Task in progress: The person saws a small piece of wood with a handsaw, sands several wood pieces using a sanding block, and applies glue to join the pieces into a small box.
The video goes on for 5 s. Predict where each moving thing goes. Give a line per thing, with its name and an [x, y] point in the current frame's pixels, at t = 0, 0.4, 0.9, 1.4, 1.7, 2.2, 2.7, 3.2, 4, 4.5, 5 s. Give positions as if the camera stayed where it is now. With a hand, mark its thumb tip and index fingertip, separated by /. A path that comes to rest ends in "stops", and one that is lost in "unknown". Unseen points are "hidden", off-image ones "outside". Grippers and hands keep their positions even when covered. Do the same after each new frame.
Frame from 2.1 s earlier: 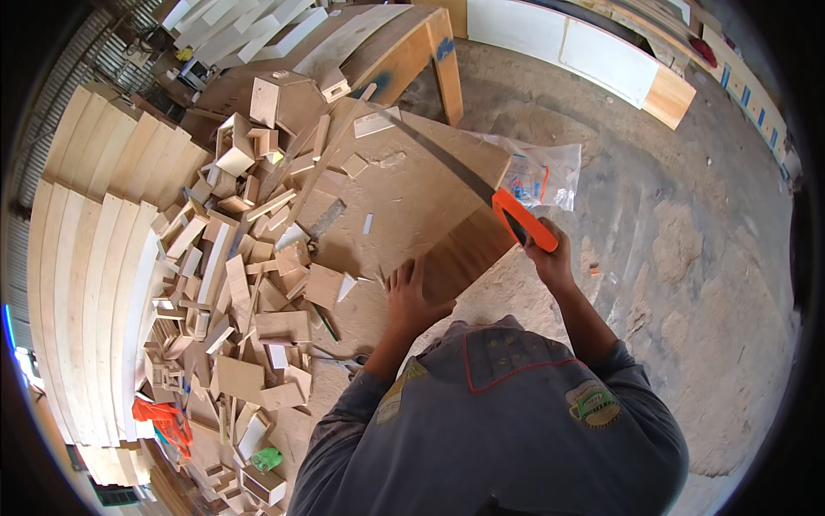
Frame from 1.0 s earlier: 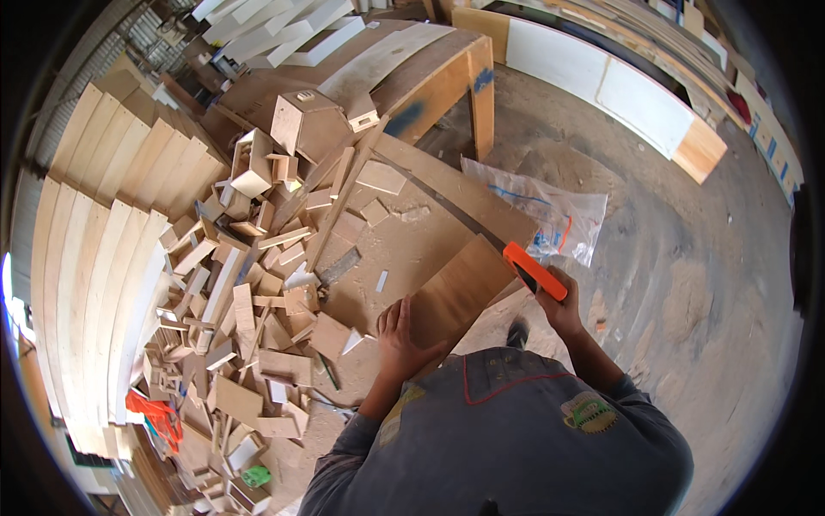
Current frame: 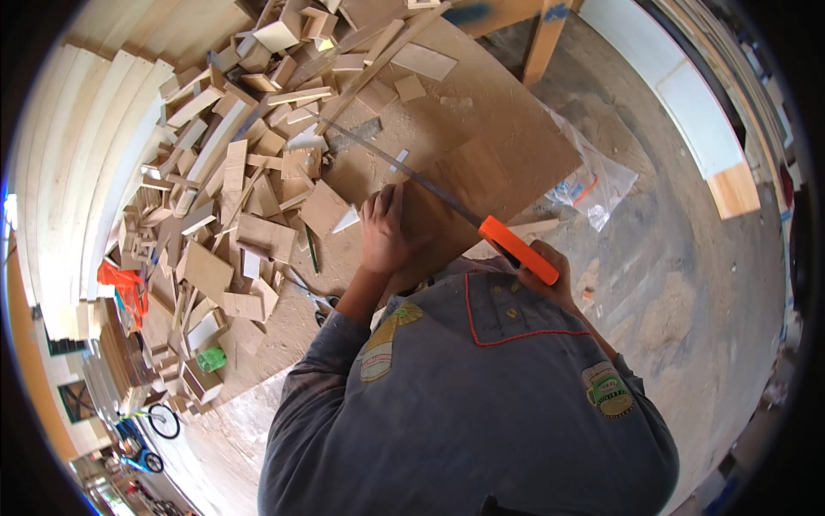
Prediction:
handsaw with orange handle: [454, 204] [455, 234] [447, 246] [446, 257] [455, 254] [462, 251] [450, 245] [449, 244] [449, 244] [457, 265] [462, 267]
small rectangular plywood board: [441, 206] [447, 216] [471, 220] [472, 218] [475, 216] [475, 218] [477, 222] [480, 225] [481, 224] [483, 238] [486, 227]
left hand: [425, 236]/[400, 185] [432, 240]/[420, 184] [451, 235]/[440, 195] [449, 240]/[443, 202] [450, 242]/[438, 199] [448, 232]/[438, 195] [449, 232]/[445, 195] [449, 230]/[445, 195] [451, 228]/[446, 192] [448, 218]/[448, 195] [455, 213]/[453, 191]
right hand: [519, 273]/[524, 264] [484, 323]/[490, 321] [444, 337]/[458, 338] [439, 346]/[452, 345] [452, 332]/[461, 332] [463, 324]/[468, 329] [431, 333]/[444, 339] [420, 332]/[435, 340] [425, 331]/[437, 336] [430, 350]/[437, 357] [432, 352]/[440, 358]

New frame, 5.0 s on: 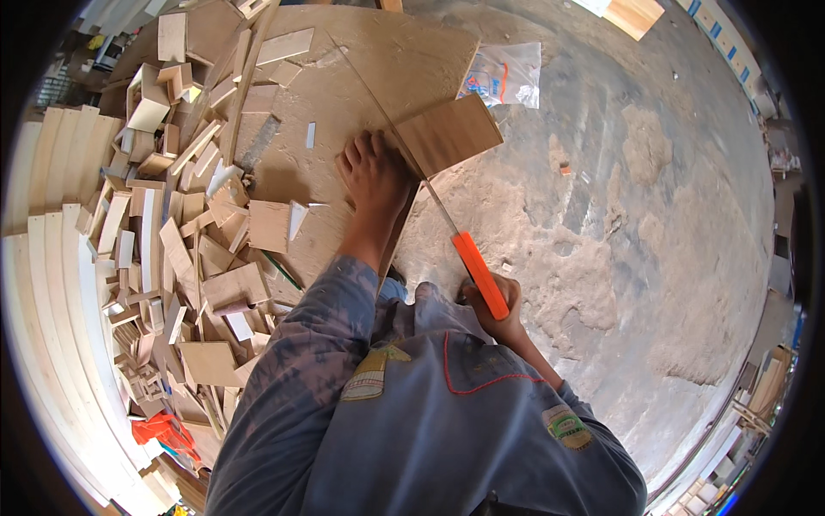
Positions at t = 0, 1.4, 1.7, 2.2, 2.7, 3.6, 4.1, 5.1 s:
handsaw with orange handle: [432, 191] [445, 194] [431, 196] [424, 199] [410, 182] [408, 185] [416, 168] [415, 210]
left hand: [393, 150]/[378, 132] [395, 151]/[379, 133] [379, 146]/[367, 138] [371, 145]/[368, 137] [381, 146]/[377, 139] [367, 132]/[366, 130] [372, 134]/[370, 132] [393, 179]/[370, 144]
right hand: [460, 292]/[472, 292] [488, 292]/[491, 298] [475, 290]/[480, 293] [469, 292]/[477, 292] [436, 260]/[447, 258] [439, 277]/[451, 273] [450, 254]/[460, 256] [449, 318]/[468, 317]

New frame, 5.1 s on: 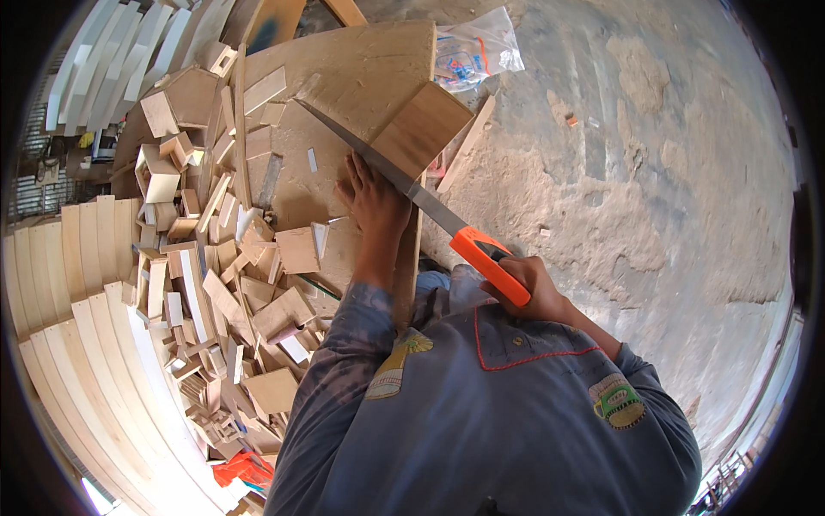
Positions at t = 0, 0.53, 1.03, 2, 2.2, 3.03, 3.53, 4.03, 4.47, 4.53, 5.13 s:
handsaw with orange handle: [423, 199] [426, 205] [416, 195] [382, 170] [396, 183] [412, 196] [429, 208] [438, 218] [459, 232] [459, 231] [448, 235]
small rectangular plywood board: [410, 144] [410, 143] [411, 145] [415, 147] [422, 154] stops
left hand: [399, 178]/[368, 153] [405, 179]/[367, 153] [402, 180]/[368, 154] [416, 189]/[382, 155] [425, 201]/[389, 165] [414, 196]/[381, 164] [413, 196]/[377, 167] [420, 208]/[383, 177] [423, 209]/[382, 177] [423, 208]/[382, 177] [407, 195]/[382, 171]
right hand: [483, 292]/[502, 286] [500, 303]/[498, 292] [475, 278]/[488, 277] [427, 249]/[437, 246] [444, 266]/[454, 261] [462, 281]/[478, 282] [482, 291]/[496, 291] [499, 303]/[509, 298] [525, 324]/[532, 316] [525, 321]/[532, 314] [514, 335]/[521, 327]

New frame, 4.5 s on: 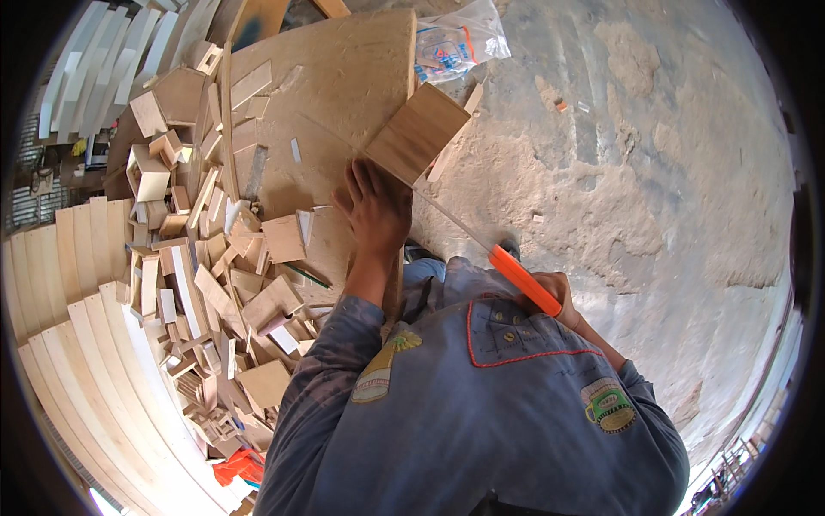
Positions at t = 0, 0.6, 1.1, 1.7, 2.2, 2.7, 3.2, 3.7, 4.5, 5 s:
handsaw with orange handle: [445, 213] [432, 216] [433, 213] [437, 220] [428, 208] [417, 203] [416, 201] [406, 199] [380, 179] [373, 188]
left hand: [407, 192]/[365, 162] [391, 180]/[365, 157] [397, 184]/[362, 157] [400, 185]/[361, 158] [399, 184]/[361, 158] [398, 186]/[363, 159] [400, 188]/[364, 161] [414, 198]/[378, 172] [426, 213]/[389, 177] [424, 223]/[401, 191]
right hand: [515, 303]/[523, 296] [504, 316]/[511, 308] [515, 312]/[514, 302] [518, 313]/[522, 303] [509, 303]/[516, 294] [492, 296]/[495, 287] [491, 294]/[491, 286] [477, 286]/[473, 278] [452, 263]/[452, 258] [444, 268]/[446, 259]

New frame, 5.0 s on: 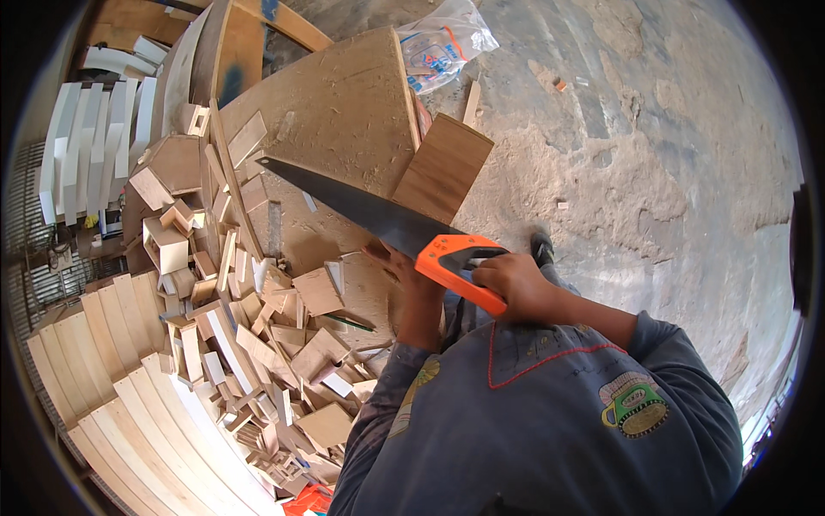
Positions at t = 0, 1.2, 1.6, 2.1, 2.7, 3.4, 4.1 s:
handsaw with orange handle: [397, 227] [428, 230] [422, 233] [405, 216] [416, 224] [458, 208] [452, 207]
small rectangular plywood board: [433, 181] [433, 182] [433, 182] [436, 180] [433, 181] [358, 200] [378, 188]
left hand: [454, 245]/[425, 218] [444, 232]/[408, 203] [443, 237]/[407, 206] [446, 241]/[414, 210] [444, 236]/[404, 205] [355, 219]/[358, 213] [381, 213]/[344, 170]
right hand: [483, 295]/[484, 286] [512, 309]/[511, 300] [507, 310]/[509, 302] [487, 290]/[488, 284] [495, 294]/[494, 288] [547, 284]/[561, 284] [533, 280]/[544, 278]

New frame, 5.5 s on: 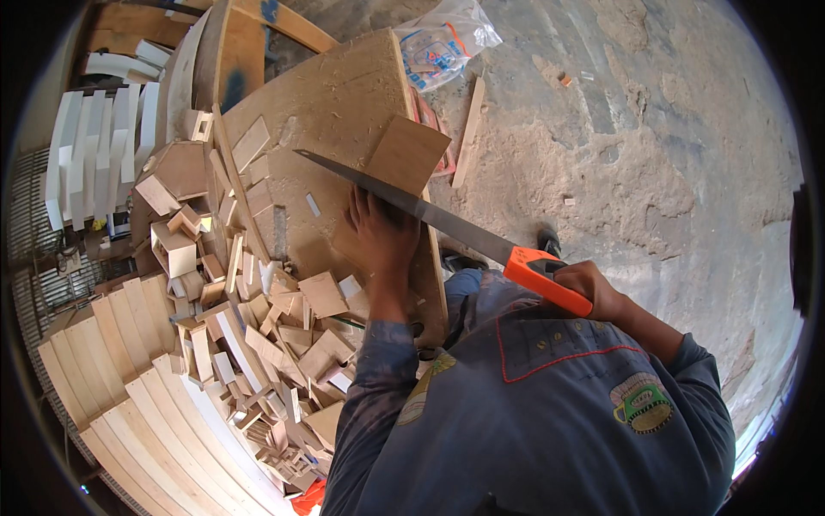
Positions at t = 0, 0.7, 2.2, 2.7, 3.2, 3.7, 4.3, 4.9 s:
handsaw with orange handle: [458, 228] [451, 230] [398, 206] [391, 201] [388, 201] [462, 229] [420, 111] [337, 184]
small rectangular plywood board: [394, 177] [406, 183] [408, 182] [409, 179] [409, 183] [408, 186] [403, 198] [330, 286]
left hand: [412, 200]/[372, 180] [421, 214]/[385, 195] [428, 217]/[393, 194] [427, 215]/[393, 194] [423, 212]/[392, 194] [421, 207]/[392, 196] [424, 220]/[372, 188] [335, 315]/[334, 267]
right hand: [548, 311]/[556, 300] [534, 308]/[542, 293] [481, 272]/[473, 266] [457, 263]/[459, 258] [464, 263]/[458, 258] [534, 302]/[544, 299] [505, 181]/[517, 175] [395, 217]/[375, 210]

